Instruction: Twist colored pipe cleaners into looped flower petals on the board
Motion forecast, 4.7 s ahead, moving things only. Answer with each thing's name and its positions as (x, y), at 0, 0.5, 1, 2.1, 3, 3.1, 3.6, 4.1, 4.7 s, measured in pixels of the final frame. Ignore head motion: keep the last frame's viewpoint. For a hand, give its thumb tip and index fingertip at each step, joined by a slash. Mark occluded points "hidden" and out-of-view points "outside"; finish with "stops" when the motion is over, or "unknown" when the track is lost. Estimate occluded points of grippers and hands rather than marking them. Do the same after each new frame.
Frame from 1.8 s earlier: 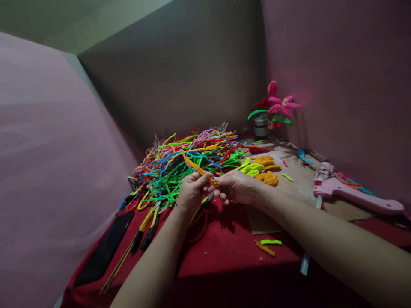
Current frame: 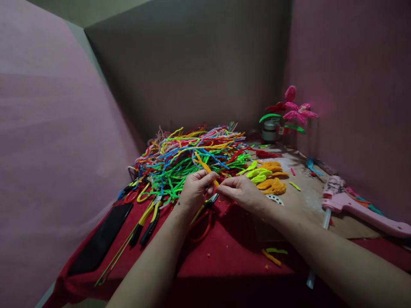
orange pipe cleaner: (208, 170) (210, 170) (211, 172) (217, 174) (224, 174) (224, 174) (222, 175) (223, 175) (227, 176)
left hand: (218, 173)/(217, 179) (222, 177)/(218, 184) (224, 177)/(216, 186) (223, 178)/(221, 177) (216, 172)/(217, 174) (216, 173)/(218, 174) (223, 177)/(222, 176) (223, 179)/(222, 173) (224, 189)/(219, 195)
right hand: (218, 188)/(219, 199) (220, 186)/(221, 194) (223, 187)/(224, 192) (221, 187)/(225, 193) (223, 181)/(228, 187) (223, 180)/(229, 185) (222, 183)/(228, 187) (224, 185)/(229, 190) (227, 192)/(229, 194)

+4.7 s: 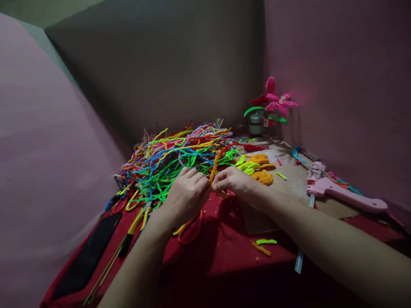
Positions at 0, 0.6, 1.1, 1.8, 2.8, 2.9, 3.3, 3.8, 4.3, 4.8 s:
orange pipe cleaner: (213, 175) (204, 185) (204, 182) (209, 175) (210, 176) (210, 176) (210, 178) (211, 175) (211, 177) (209, 182)
left hand: (211, 188)/(207, 194) (208, 181)/(204, 186) (208, 184)/(207, 186) (210, 179)/(207, 183) (206, 179)/(208, 185) (208, 179)/(210, 184) (212, 180)/(210, 182) (210, 174)/(208, 177) (210, 177)/(210, 176) (207, 175)/(206, 179)
right hand: (214, 190)/(216, 192) (212, 181)/(212, 188) (210, 183)/(210, 188) (213, 180)/(211, 185) (212, 179)/(208, 182) (212, 177)/(210, 182) (212, 179)/(211, 183) (209, 178)/(209, 184) (208, 183)/(209, 190) (209, 190)/(209, 192)

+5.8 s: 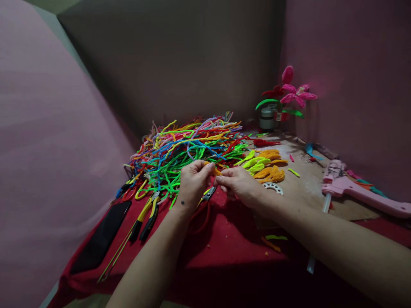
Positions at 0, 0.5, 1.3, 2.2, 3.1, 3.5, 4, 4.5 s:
orange pipe cleaner: (216, 172) (214, 168) (216, 169) (217, 181) (219, 170) (223, 172) (226, 173) (231, 169)
left hand: (217, 164)/(213, 172) (220, 168)/(215, 176) (217, 168)/(217, 171) (218, 167)/(219, 173) (225, 176)/(221, 184) (225, 178)/(224, 186) (228, 181)/(226, 186) (227, 180)/(234, 178)
right hand: (216, 179)/(217, 185) (216, 180)/(219, 185) (214, 179)/(217, 186) (214, 178)/(217, 184) (220, 171)/(221, 171) (220, 171)/(224, 175) (223, 166)/(225, 169) (230, 157)/(232, 160)

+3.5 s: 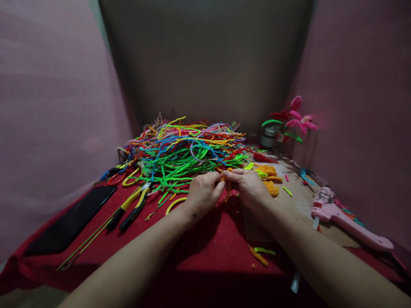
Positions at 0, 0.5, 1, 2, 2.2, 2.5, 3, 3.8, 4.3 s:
orange pipe cleaner: (224, 175) (227, 177) (234, 173) (232, 176) (231, 179) (229, 178) stops
left hand: (225, 182)/(222, 189) (226, 185)/(224, 190) (229, 183)/(236, 182) (225, 182)/(232, 181) (226, 184)/(226, 186) (219, 186)/(222, 190) (217, 190)/(219, 194) (223, 193)/(223, 194) (227, 184)/(222, 179)
right hand: (223, 173)/(224, 178) (226, 169)/(227, 173) (233, 162)/(235, 165) (226, 168)/(228, 174) (223, 171)/(226, 178) (222, 173)/(226, 182) (221, 176)/(228, 185) (221, 181)/(227, 187) (225, 170)/(228, 178)

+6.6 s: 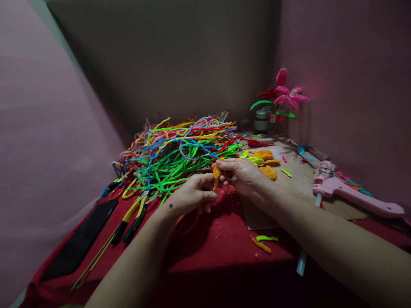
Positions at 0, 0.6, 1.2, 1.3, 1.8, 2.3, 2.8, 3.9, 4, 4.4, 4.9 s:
orange pipe cleaner: (216, 173) (217, 174) (217, 173) (217, 173) (217, 173) (212, 163) (207, 163) (208, 162) (209, 162) stops
left hand: (221, 197)/(224, 188) (209, 200)/(207, 205) (218, 178)/(218, 183) (218, 178)/(218, 183) (221, 181)/(217, 187) (211, 171)/(211, 175) (211, 173)/(209, 174) (213, 173)/(211, 173) (212, 173)/(211, 172) (214, 175)/(214, 171) (216, 174)/(212, 178)
right hand: (215, 164)/(215, 168) (212, 167)/(215, 173) (214, 163)/(216, 168) (214, 164)/(216, 168) (214, 163)/(218, 171) (210, 174)/(214, 177) (212, 165)/(220, 166) (209, 165)/(214, 174) (213, 160)/(216, 169) (210, 167)/(217, 173) (211, 170)/(213, 171)

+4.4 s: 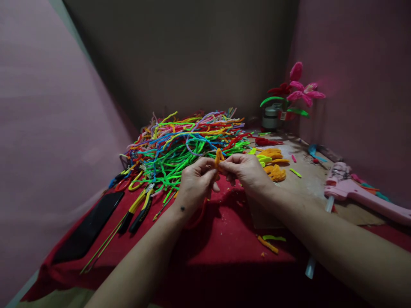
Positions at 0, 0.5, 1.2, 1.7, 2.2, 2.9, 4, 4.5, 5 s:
orange pipe cleaner: (219, 159) (219, 160) (222, 164) (221, 163) (221, 165) (223, 166) (223, 163) (221, 166) (223, 163)
left hand: (221, 170)/(221, 167) (223, 170)/(219, 174) (223, 173)/(213, 173) (217, 171)/(213, 170) (225, 173)/(222, 174) (227, 175)/(225, 180) (226, 177)/(222, 184) (225, 175)/(220, 185) (221, 173)/(220, 173)
right hand: (218, 162)/(224, 169) (218, 165)/(220, 167) (220, 164)/(220, 169) (219, 165)/(219, 169) (221, 159)/(223, 165) (223, 159)/(227, 164) (217, 164)/(218, 169) (223, 153)/(224, 169) (220, 160)/(225, 168)

